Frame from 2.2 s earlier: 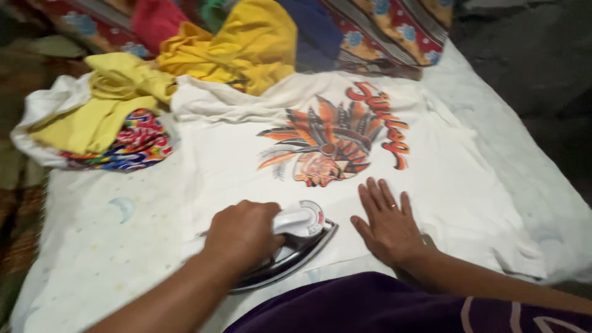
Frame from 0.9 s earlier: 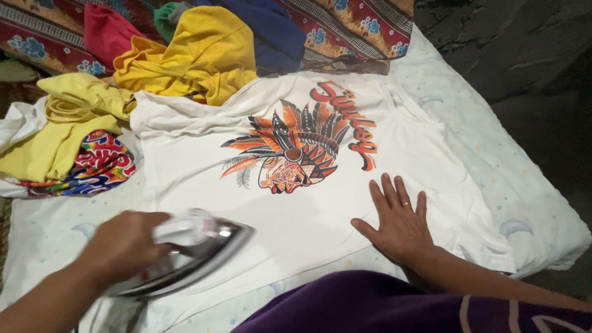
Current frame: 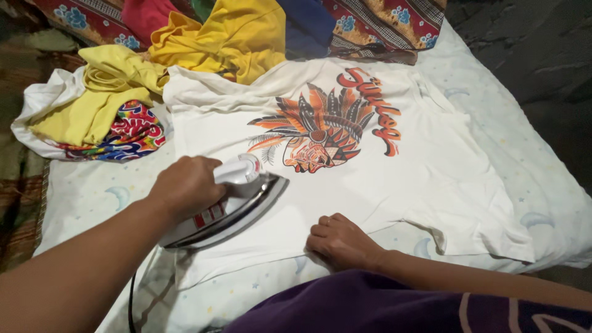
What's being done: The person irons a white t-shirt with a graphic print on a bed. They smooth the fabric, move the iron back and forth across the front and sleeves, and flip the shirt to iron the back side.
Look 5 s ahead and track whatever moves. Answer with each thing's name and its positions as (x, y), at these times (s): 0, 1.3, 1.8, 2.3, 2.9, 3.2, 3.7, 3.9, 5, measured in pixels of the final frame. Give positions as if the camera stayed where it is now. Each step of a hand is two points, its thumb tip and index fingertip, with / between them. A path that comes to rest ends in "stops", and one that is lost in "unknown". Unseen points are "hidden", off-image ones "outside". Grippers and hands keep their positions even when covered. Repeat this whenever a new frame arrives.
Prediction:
white and chrome electric iron: (227, 205) (130, 249) (243, 223) (277, 232) (214, 238) (213, 208) (194, 229) (192, 224) (218, 240)
left hand: (224, 187)/(220, 173) (111, 230)/(105, 224) (237, 210)/(237, 196) (268, 220)/(267, 211) (198, 224)/(204, 208) (212, 195)/(207, 177) (186, 216)/(188, 194) (182, 212)/(186, 196) (210, 231)/(214, 215)
right hand: (312, 253)/(314, 250) (225, 230)/(222, 193) (323, 251)/(322, 241) (328, 253)/(332, 250) (310, 259)/(311, 254) (269, 279)/(263, 275) (251, 282)/(254, 275) (250, 288)/(249, 282) (347, 227)/(360, 193)

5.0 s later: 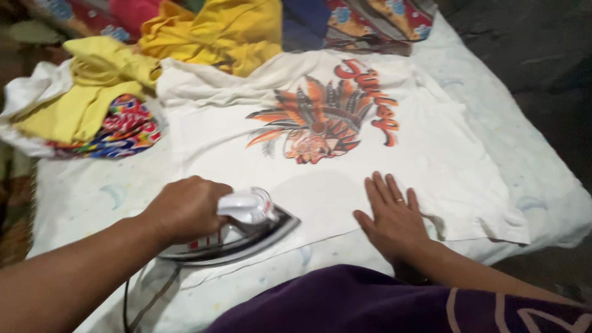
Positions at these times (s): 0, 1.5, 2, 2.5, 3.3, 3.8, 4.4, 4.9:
white and chrome electric iron: (233, 229) (434, 151) (350, 193) (406, 159) (415, 137) (432, 160) (436, 163) (432, 157)
white t-shirt with orange headdress print: (319, 150) (319, 150) (318, 149) (311, 150) (300, 149) (318, 145) (323, 138) (312, 140)
left hand: (225, 220)/(227, 204) (455, 138)/(440, 126) (350, 177)/(341, 162) (426, 146)/(404, 134) (459, 99)/(411, 109) (481, 131)/(429, 139) stops
right hand: (359, 212)/(370, 178) (488, 176)/(487, 185) (486, 166)/(492, 178) (471, 143)/(470, 156) (464, 121)/(466, 133) (482, 150)/(486, 160) (491, 173)/(498, 182) (478, 174)/(479, 181)

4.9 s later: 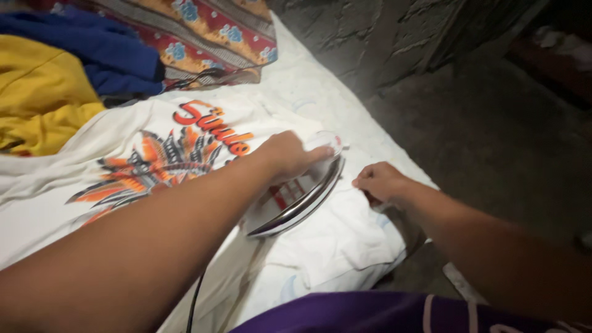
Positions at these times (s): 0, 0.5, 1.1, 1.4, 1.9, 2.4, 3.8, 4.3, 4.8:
white and chrome electric iron: (298, 187) (151, 323) (245, 249) (140, 312) outside (140, 281) (214, 240) (248, 232) (325, 181)
white t-shirt with orange headdress print: (176, 199) (177, 209) (180, 212) (192, 207) (190, 204) (193, 205) (188, 205) (196, 197) (192, 188)
left hand: (331, 156)/(294, 164) (138, 312)/(126, 320) (267, 221)/(235, 230) (151, 265)/(136, 293) (16, 328)/outside (152, 252)/(138, 260) (234, 200)/(204, 210) (273, 206)/(241, 205) (368, 154)/(326, 153)
right hand: (354, 182)/(358, 187) (361, 185)/(366, 190) (324, 144)/(344, 148) (329, 137)/(347, 132) (324, 137)/(342, 134) (321, 135)/(340, 133) (350, 187)/(368, 193) (374, 199)/(391, 193) (340, 249)/(347, 235)

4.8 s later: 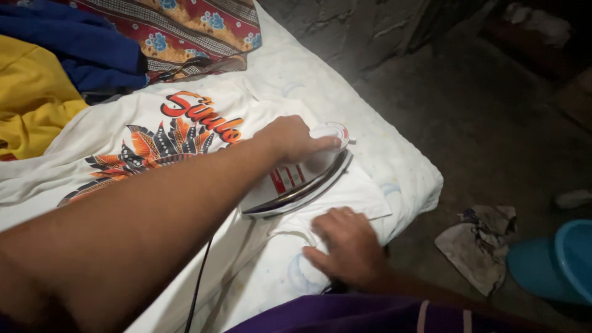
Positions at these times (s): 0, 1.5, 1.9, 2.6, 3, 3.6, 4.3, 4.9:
white and chrome electric iron: (298, 176) (301, 206) (340, 192) (349, 215) (301, 222) (331, 183) (325, 202) (323, 223)
white t-shirt with orange headdress print: (153, 194) (174, 189) (180, 179) (171, 194) (179, 186) (169, 187) (171, 190) (170, 197)
left hand: (338, 145)/(298, 147) (347, 183)/(304, 181) (388, 170)/(341, 166) (400, 191)/(351, 188) (344, 194)/(301, 198) (370, 144)/(329, 153) (369, 166)/(323, 172) (371, 195)/(322, 195)
right hand: (316, 245)/(322, 229) (394, 193)/(396, 195) (402, 187)/(404, 189) (408, 193)/(411, 188) (395, 177)/(402, 181) (380, 194)/(391, 197) (395, 196)/(396, 194) (398, 197)/(399, 189)

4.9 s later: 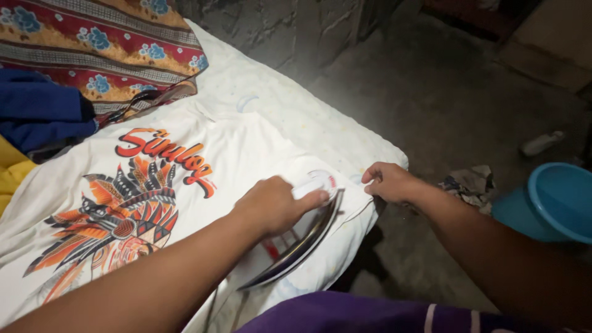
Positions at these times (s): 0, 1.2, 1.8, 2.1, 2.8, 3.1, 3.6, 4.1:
white and chrome electric iron: (291, 233) (220, 223) (233, 204) (199, 253) (261, 189) outside outside outside
white t-shirt with orange headdress print: (134, 239) (126, 239) (126, 239) (130, 246) (146, 226) (125, 251) stops
left hand: (329, 197)/(287, 205) (239, 174)/(211, 193) (254, 159)/(223, 178) (227, 208)/(198, 230) (283, 144)/(251, 158) (155, 288)/(133, 319) outside outside
right hand: (367, 190)/(367, 181) (290, 210)/(302, 173) (298, 192)/(309, 164) (312, 171)/(325, 168) (329, 168)/(337, 163) (263, 181)/(268, 157) (200, 227)/(201, 187) (211, 224)/(216, 184)

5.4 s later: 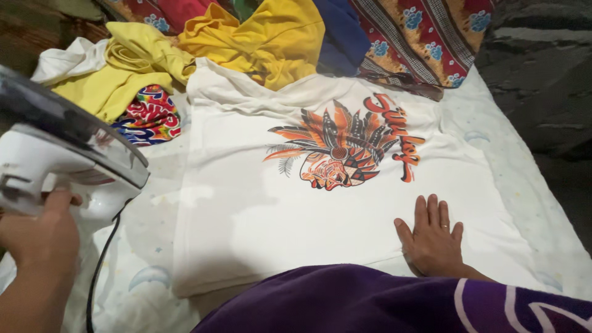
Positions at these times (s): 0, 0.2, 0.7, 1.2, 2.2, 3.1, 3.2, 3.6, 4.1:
white and chrome electric iron: (69, 148) (74, 145) (114, 157) stops
white t-shirt with orange headdress print: (340, 174) (340, 174) (340, 174) (338, 172) (324, 211) (334, 213) stops
left hand: (66, 188)/(61, 187) (75, 186)/(47, 175) (130, 257)/(100, 254) (183, 259)/(171, 267) unknown
right hand: (398, 221)/(424, 198) (402, 221)/(424, 198) (493, 221)/(518, 224) (507, 235)/(530, 239) (536, 271)/(550, 281) (409, 137)/(411, 152) (408, 142)/(410, 150) (459, 110)/(445, 110) (444, 109)/(447, 93)

